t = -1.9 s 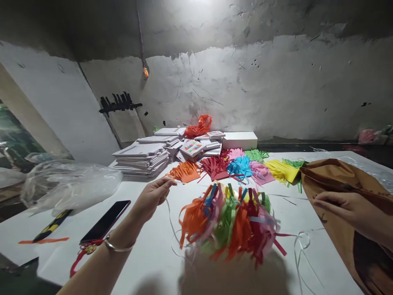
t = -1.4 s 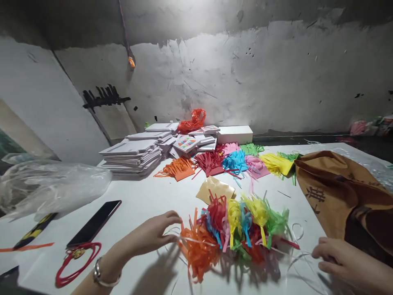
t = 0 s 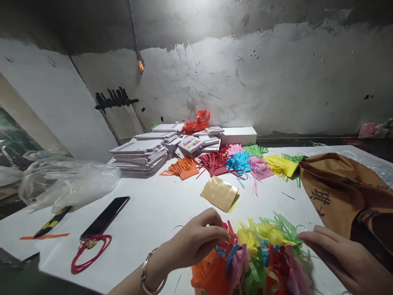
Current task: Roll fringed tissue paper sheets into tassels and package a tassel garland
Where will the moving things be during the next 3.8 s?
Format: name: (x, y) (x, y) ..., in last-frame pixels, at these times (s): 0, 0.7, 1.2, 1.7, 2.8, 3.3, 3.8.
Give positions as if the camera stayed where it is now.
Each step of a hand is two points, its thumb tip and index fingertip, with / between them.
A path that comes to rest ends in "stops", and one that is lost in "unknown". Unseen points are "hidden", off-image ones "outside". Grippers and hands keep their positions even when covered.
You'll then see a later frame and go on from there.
multicolored tissue tassel garland with white string: (252, 261) (246, 261) (242, 261) (251, 257) (246, 275) (199, 235) (170, 210)
left hand: (220, 235)/(231, 242) (263, 237)/(260, 227) (262, 245)/(267, 234) (267, 273)/(275, 278) (261, 240)/(262, 242) (197, 185)/(194, 194) (178, 176)/(174, 183)
right hand: (311, 253)/(297, 243) (261, 241)/(244, 232) (252, 246)/(245, 247) (260, 230)/(268, 245) (255, 237)/(269, 255) unknown

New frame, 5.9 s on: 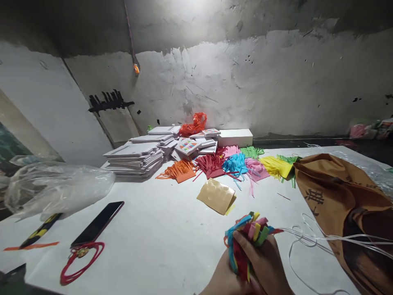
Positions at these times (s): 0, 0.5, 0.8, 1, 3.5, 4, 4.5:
multicolored tissue tassel garland with white string: (247, 246) (204, 230) (226, 256) (241, 257) (207, 214) (235, 265) (238, 254)
left hand: (277, 288)/(262, 229) (206, 227)/(211, 214) (226, 256)/(237, 243) (235, 269)/(248, 250) unknown
right hand: (235, 230)/(233, 236) (265, 245)/(262, 252) (245, 245)/(244, 250) (246, 232)/(242, 236) (241, 256)/(249, 259) (238, 252)/(238, 254) (246, 244)/(240, 249)

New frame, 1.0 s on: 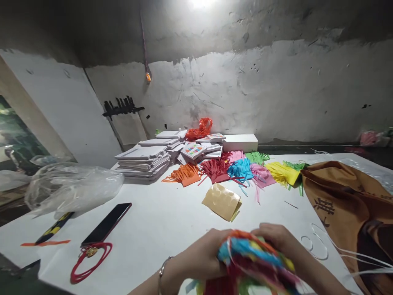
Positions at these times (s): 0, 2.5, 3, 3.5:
multicolored tissue tassel garland with white string: (249, 264) (214, 218) (243, 272) (246, 261)
right hand: (253, 238)/(249, 243) (248, 263)/(256, 267) (246, 259)/(245, 261) (255, 250)/(248, 255)

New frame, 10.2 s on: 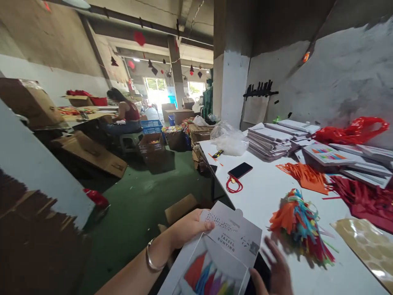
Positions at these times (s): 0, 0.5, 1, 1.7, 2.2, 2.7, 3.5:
flat white tassel bunting box: (214, 261) (211, 249) (211, 251) (200, 244) (217, 241) (230, 257) (232, 260)
left hand: (221, 227)/(228, 227) (218, 223)/(227, 220) (218, 223)/(225, 221) (210, 209)/(215, 208) (233, 256)/(232, 226) (234, 233)/(239, 237) (237, 240)/(247, 242)

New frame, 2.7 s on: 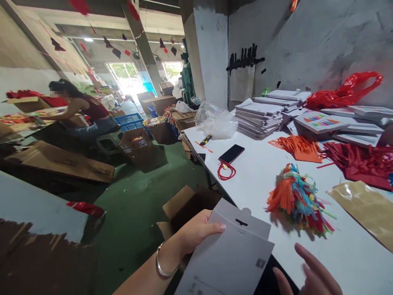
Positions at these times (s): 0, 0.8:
left hand: (228, 231)/(235, 230) (232, 239)/(243, 236)
right hand: (272, 261)/(277, 250) (259, 254)/(247, 241)

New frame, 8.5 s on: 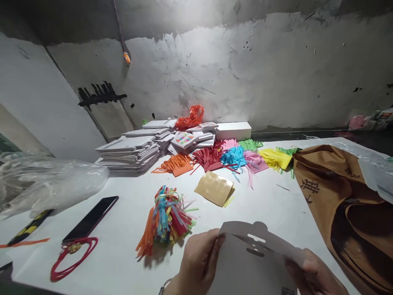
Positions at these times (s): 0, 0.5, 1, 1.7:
flat white tassel bunting box: (257, 269) (253, 270) (253, 278) (252, 289)
left hand: (221, 239)/(231, 244) (226, 245)/(237, 238) (229, 261)/(232, 261) (234, 258)/(246, 252)

